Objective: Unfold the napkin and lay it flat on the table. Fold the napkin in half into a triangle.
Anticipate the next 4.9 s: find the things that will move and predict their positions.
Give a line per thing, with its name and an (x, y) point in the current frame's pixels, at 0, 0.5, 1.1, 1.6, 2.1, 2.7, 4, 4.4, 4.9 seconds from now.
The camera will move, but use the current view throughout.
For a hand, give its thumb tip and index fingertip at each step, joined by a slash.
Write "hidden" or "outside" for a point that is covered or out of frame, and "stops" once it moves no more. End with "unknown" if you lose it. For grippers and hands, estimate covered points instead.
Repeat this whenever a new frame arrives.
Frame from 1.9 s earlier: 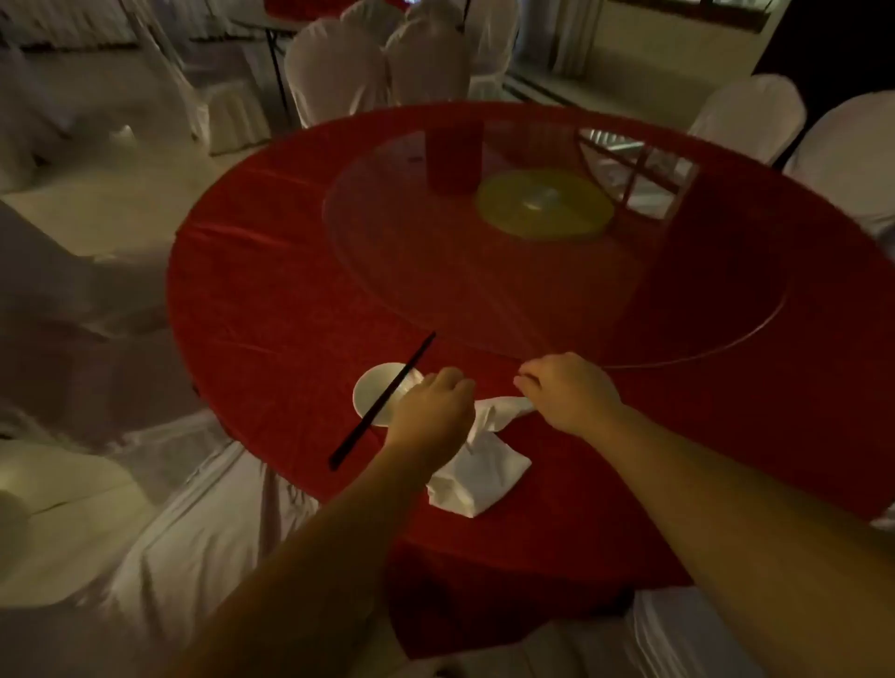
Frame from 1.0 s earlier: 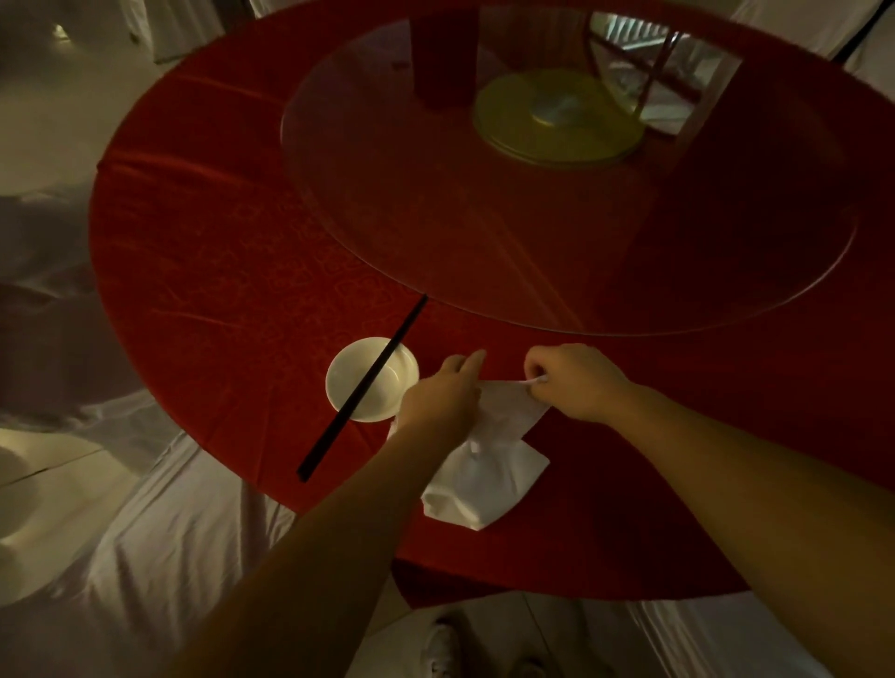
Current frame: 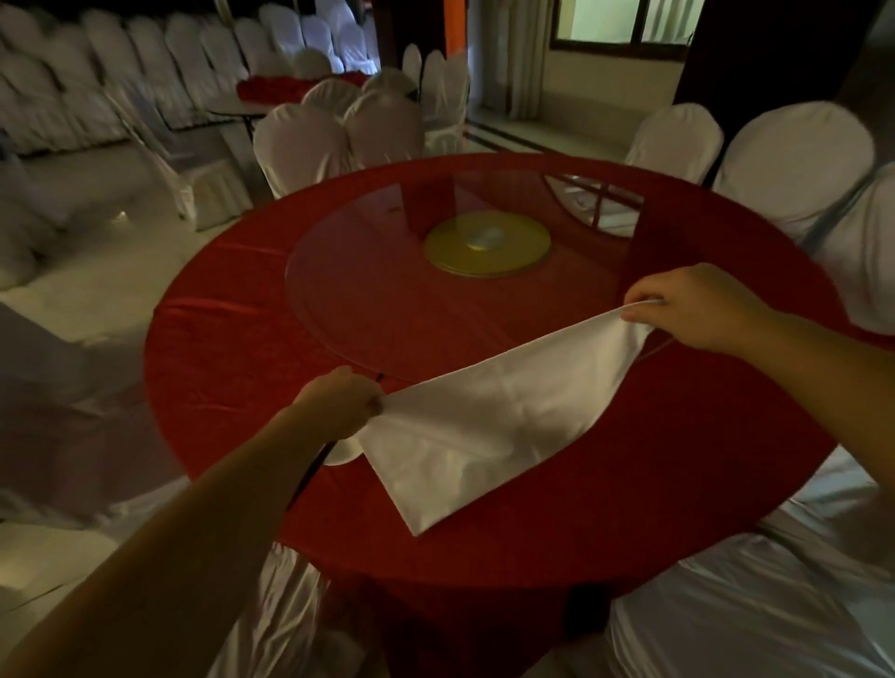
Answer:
white cloth napkin: (489, 417) (533, 351) (562, 297) (555, 362) (546, 428) (536, 445) (523, 423) stops
left hand: (378, 402)/(377, 407) (336, 257)/(340, 258) (291, 110)/(286, 90) (277, 192)/(282, 188) (401, 290)/(404, 291) (408, 322)/(403, 312) (482, 464)/(463, 433) (491, 412)/(475, 392) (479, 355)/(466, 336)
right hand: (624, 312)/(626, 312) (741, 222)/(726, 217) outside outside/(888, 121) (652, 268)/(648, 265) (576, 295)/(580, 287) (605, 438)/(625, 411) (551, 390)/(556, 371) (502, 357)/(506, 342)

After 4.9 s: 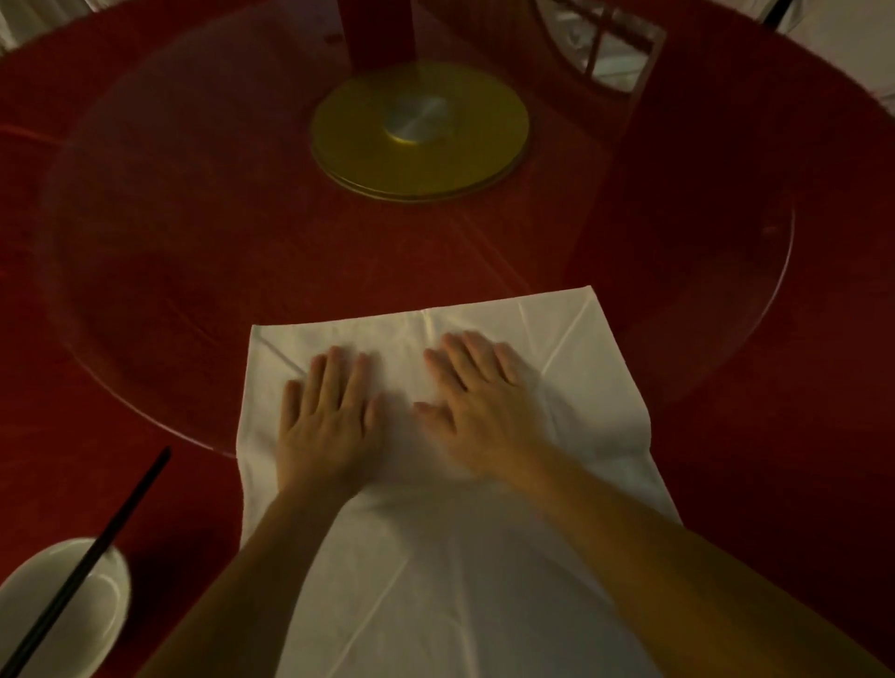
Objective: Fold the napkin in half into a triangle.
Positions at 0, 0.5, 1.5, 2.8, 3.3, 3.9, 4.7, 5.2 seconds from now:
white cloth napkin: (450, 496) (450, 496) (468, 499) (532, 583) (540, 587) (532, 625) outside outside
left hand: (375, 397)/(354, 348) (343, 389)/(312, 343) (379, 539)/(348, 475) outside outside outside outside outside
right hand: (420, 398)/(434, 351) (547, 345)/(575, 296) (254, 320)/(252, 323) outside/(713, 674) outside outside outside outside/(387, 615)

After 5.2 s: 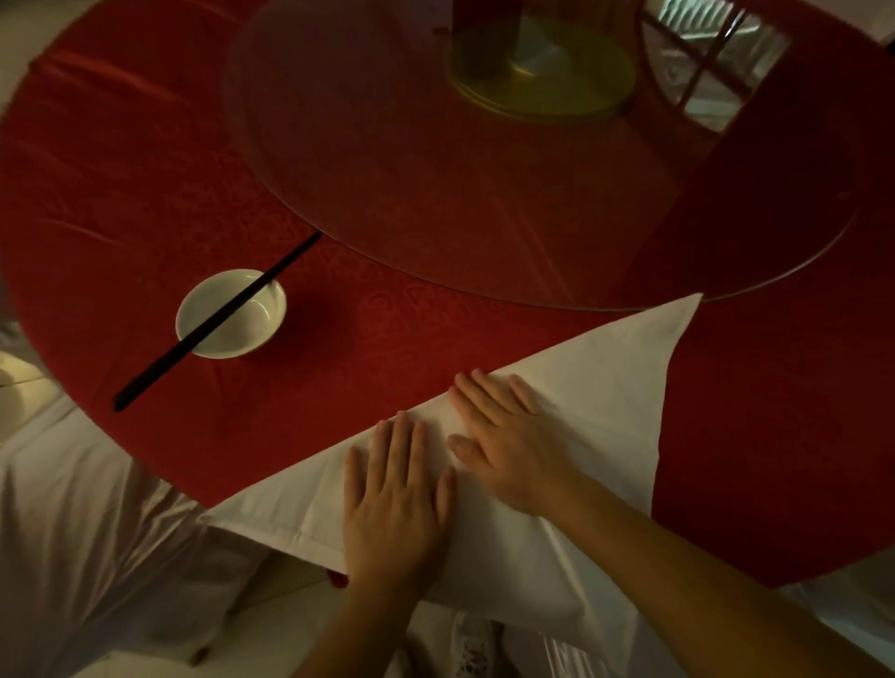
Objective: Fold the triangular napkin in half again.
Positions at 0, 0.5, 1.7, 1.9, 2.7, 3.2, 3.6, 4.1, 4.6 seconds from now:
white cloth napkin: (524, 482) (524, 482) (486, 491) (483, 495) (558, 461) (574, 424) (561, 437) (552, 439) (554, 438)
left hand: (451, 473)/(418, 431) (362, 483)/(312, 429) (232, 494)/(216, 512) (210, 480)/(218, 475) (416, 330)/(449, 304) (722, 238)/(721, 252) (701, 292)/(692, 290) (616, 443)/(629, 413) (606, 456)/(618, 405)
right hand: (452, 433)/(455, 386) (613, 331)/(640, 296) (490, 634)/(540, 575) (513, 662)/(554, 601) (532, 626)/(555, 604) (593, 644)/(606, 622) (544, 620)/(615, 625) (559, 640)/(606, 606) outside/(640, 670)

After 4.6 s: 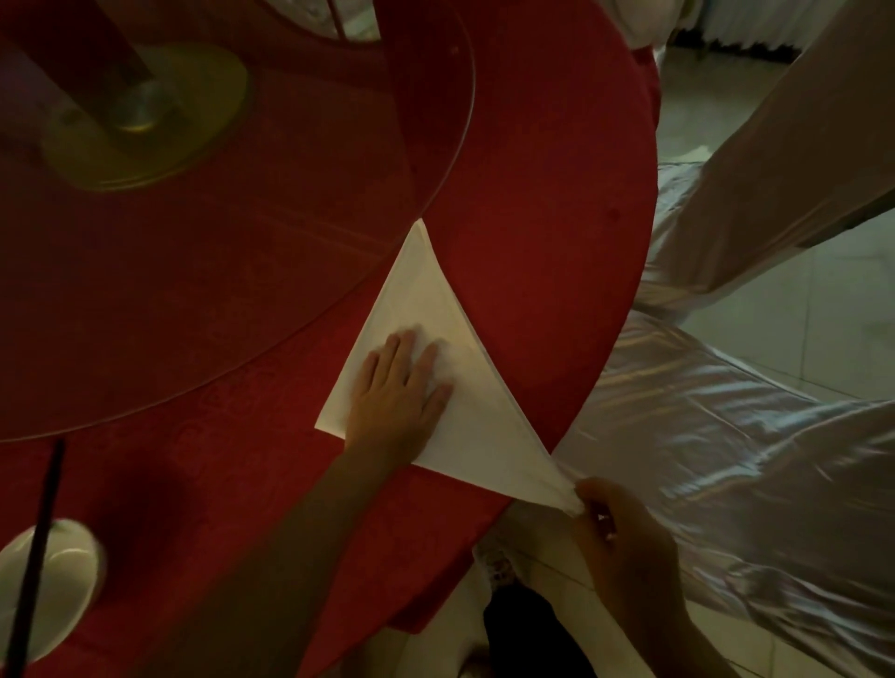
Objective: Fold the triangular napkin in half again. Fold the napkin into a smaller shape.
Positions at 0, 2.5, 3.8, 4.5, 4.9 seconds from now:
white cloth napkin: (427, 391) (402, 479) (385, 468) (358, 487) (306, 537)

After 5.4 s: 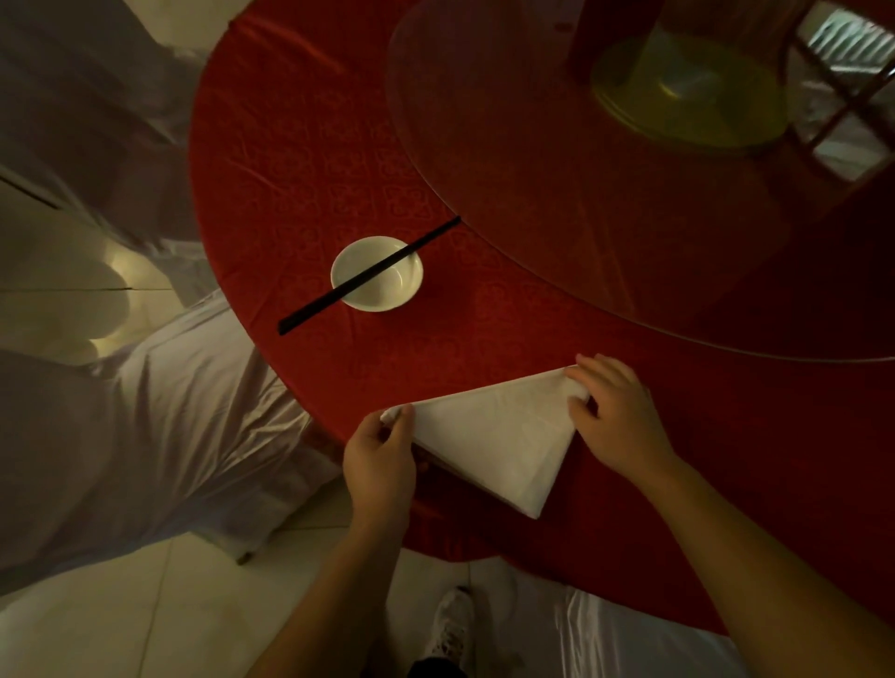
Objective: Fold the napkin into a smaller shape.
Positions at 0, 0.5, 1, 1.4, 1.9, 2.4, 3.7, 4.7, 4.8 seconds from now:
white cloth napkin: (501, 433) (501, 427) (504, 426) (504, 426) (504, 426) (505, 424) (542, 411) stops
left hand: (401, 406)/(410, 411) (409, 413)/(359, 403) (552, 533)/(533, 480) (549, 519)/(528, 463) (470, 457)/(410, 396) (407, 415)/(385, 398) (602, 368)/(587, 376) (567, 412)/(601, 377) (567, 417)/(601, 374)
right hand: (573, 396)/(565, 365) (568, 404)/(581, 365) (556, 431)/(561, 379) (568, 366)/(580, 324) (511, 382)/(531, 336) (492, 497)/(515, 449) (503, 500)/(542, 482) (453, 449)/(526, 436) (454, 478)/(529, 466)

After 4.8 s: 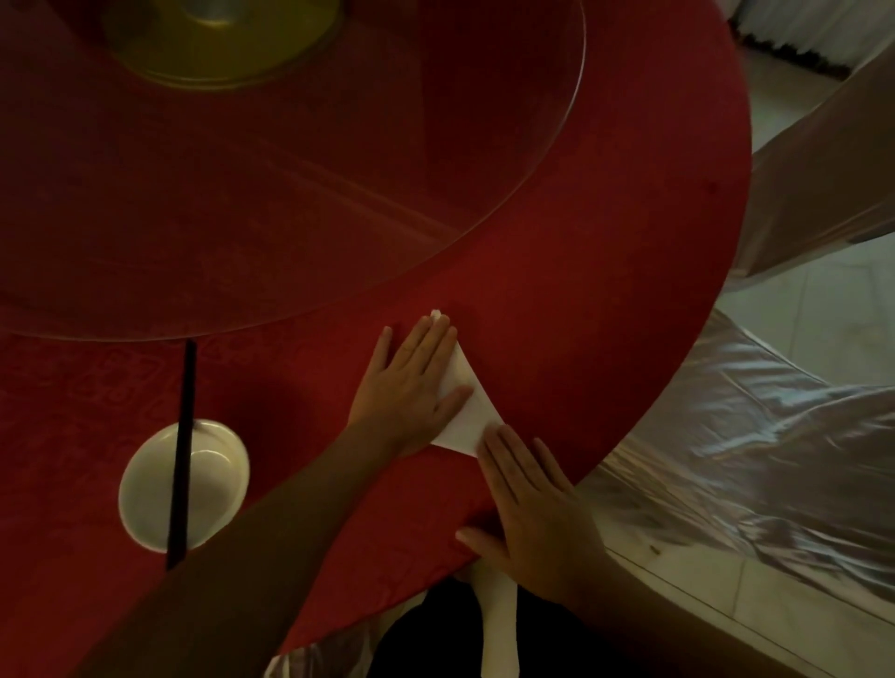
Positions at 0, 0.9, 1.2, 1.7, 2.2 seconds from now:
white cloth napkin: (450, 403) (448, 401) (442, 414) (354, 477) (344, 455)
left hand: (466, 383)/(448, 324) (456, 347)/(426, 332) (418, 363)/(403, 348) (332, 566)/(332, 563) (310, 548)/(312, 542)
right hand: (457, 526)/(485, 442) (486, 450)/(505, 436) (503, 437)/(507, 422) (344, 409)/(324, 409) (310, 380)/(309, 379)

